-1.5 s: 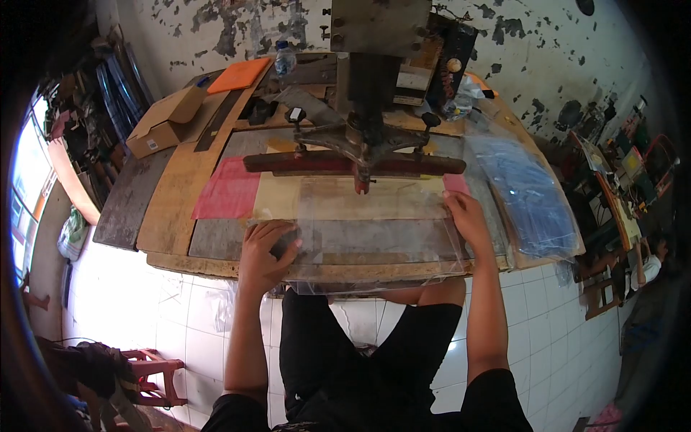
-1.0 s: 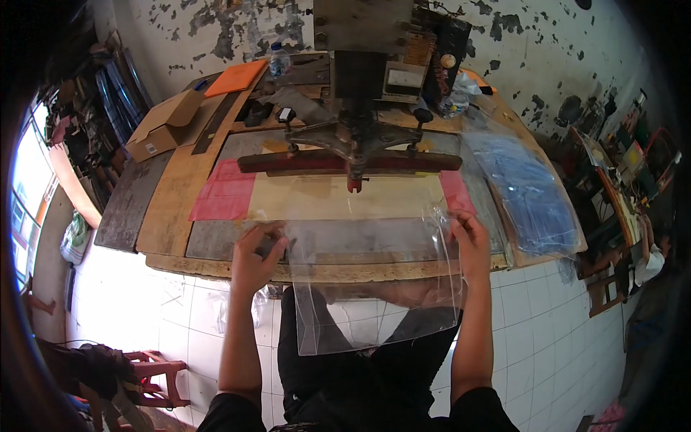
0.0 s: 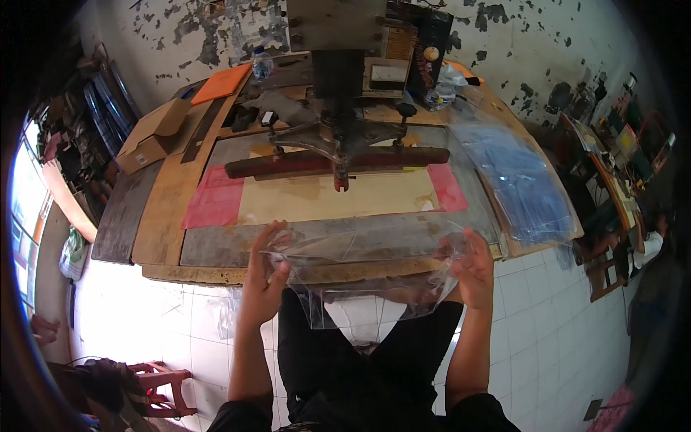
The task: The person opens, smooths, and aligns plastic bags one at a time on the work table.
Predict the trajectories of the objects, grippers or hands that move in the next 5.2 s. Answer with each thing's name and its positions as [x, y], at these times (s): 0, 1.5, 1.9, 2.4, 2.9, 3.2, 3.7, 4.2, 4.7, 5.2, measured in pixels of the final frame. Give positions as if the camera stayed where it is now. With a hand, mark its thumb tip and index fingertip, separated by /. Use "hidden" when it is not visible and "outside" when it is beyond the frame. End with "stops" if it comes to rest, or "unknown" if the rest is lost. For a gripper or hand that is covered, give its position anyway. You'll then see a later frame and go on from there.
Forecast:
clear plastic bag: [367, 265] [367, 308] [352, 314] [346, 306] [354, 304] [355, 292] [414, 314] [372, 266] [376, 275] [420, 291]
left hand: [286, 258]/[278, 228] [269, 317]/[274, 302] [267, 326]/[261, 307] [254, 312]/[261, 302] [264, 285]/[251, 267] [385, 325]/[379, 302] [384, 315]/[364, 310] [272, 249]/[274, 230] [262, 272]/[256, 243] [364, 313]/[366, 297]
right hand: [454, 264]/[461, 232] [460, 308]/[452, 288] [449, 315]/[445, 302] [441, 305]/[437, 296] [445, 304]/[438, 273] [404, 331]/[414, 262] [457, 318]/[456, 267] [407, 355]/[411, 346] [459, 304]/[446, 285] [434, 300]/[400, 253]

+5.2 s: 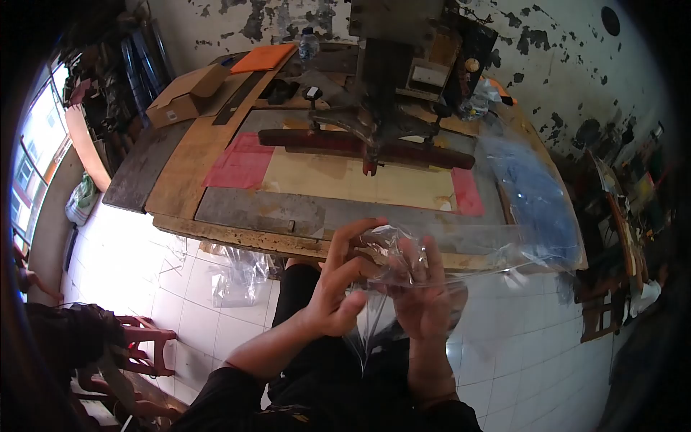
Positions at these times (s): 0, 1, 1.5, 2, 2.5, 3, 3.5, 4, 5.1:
clear plastic bag: [432, 275] [425, 292] [407, 308] [407, 298] [422, 303] [387, 267] [395, 295] [387, 281] [402, 270]
left hand: [378, 284]/[380, 271] [387, 277]/[386, 261] [377, 262]/[376, 250] [367, 254]/[365, 251] [379, 273]/[370, 256] [337, 212]/[340, 205] [394, 268]/[391, 243] [394, 278]/[387, 243] [342, 271]/[336, 256]
right hand: [443, 288]/[418, 239] [486, 284]/[444, 245] [476, 296]/[399, 256] [472, 286]/[415, 255] [453, 293]/[407, 248] [399, 375]/[395, 368] [408, 275]/[417, 238] [421, 260]/[424, 242] [486, 226]/[486, 219]

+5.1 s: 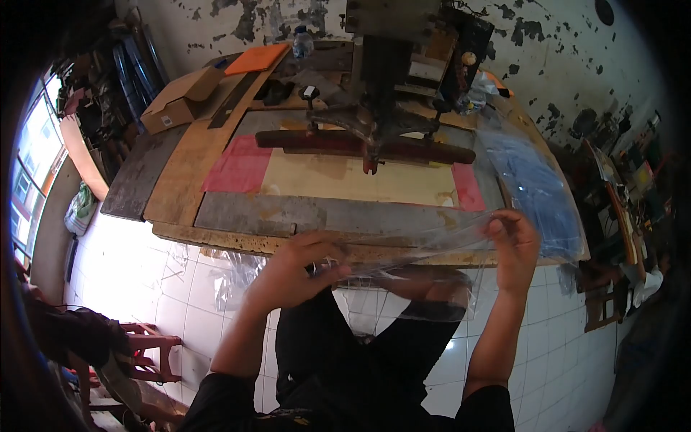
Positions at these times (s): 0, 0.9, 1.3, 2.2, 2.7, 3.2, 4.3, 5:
clear plastic bag: [408, 270] [397, 269] [403, 278] [403, 286] [402, 285] [397, 301] [376, 292] [378, 287]
left hand: [348, 274]/[340, 258] [317, 253]/[313, 236] [392, 270]/[385, 231] [395, 288]/[402, 246] [402, 277]/[404, 237] [405, 274]/[412, 251] [368, 262]/[368, 249] [302, 241]/[302, 236]
right hand: [491, 222]/[490, 216] [483, 216]/[480, 207] [409, 238]/[413, 213] [413, 299]/[421, 260] [420, 292]/[420, 270] [430, 264]/[435, 248] [411, 288]/[416, 250] [457, 274]/[464, 256]

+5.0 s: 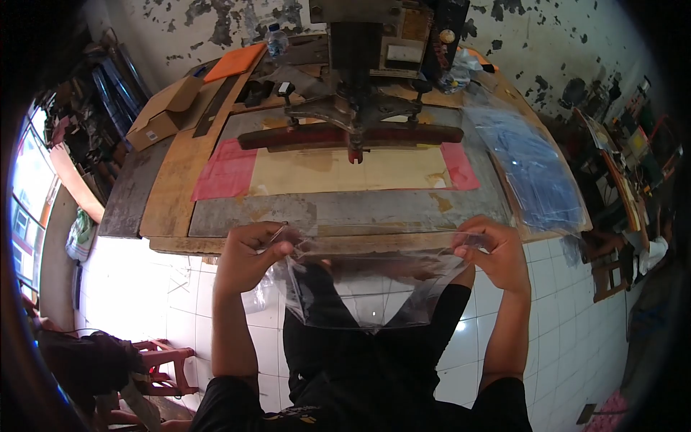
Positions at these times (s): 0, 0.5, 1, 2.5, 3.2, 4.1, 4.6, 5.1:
clear plastic bag: hidden hidden hidden hidden [533, 177] [523, 300] [519, 324] [489, 319]
left hand: [290, 240]/[290, 234] [277, 231]/[276, 230] [183, 306]/[184, 308] [286, 259]/[261, 238] [284, 260]/[261, 240] [457, 346]/[473, 332] [416, 318]/[420, 311] [348, 291]/[337, 288]
right hand: [454, 257]/[459, 238] [468, 235]/[473, 211] [452, 258]/[468, 236] [508, 235]/[523, 222] [548, 200]/[551, 194] [586, 358]/[590, 346] [629, 343]/[629, 348] [618, 340]/[630, 329]

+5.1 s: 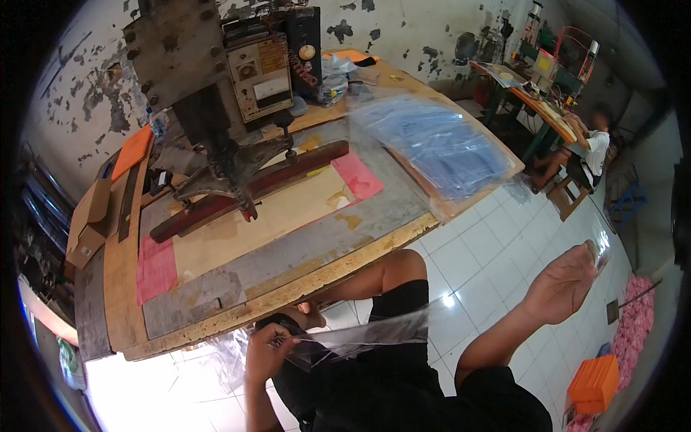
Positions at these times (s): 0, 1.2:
clear plastic bag: [432, 319] [320, 341]
left hand: [298, 337]/[287, 338] [236, 342]/[252, 349]
right hand: [593, 274]/[602, 258] [351, 370]/[338, 326]

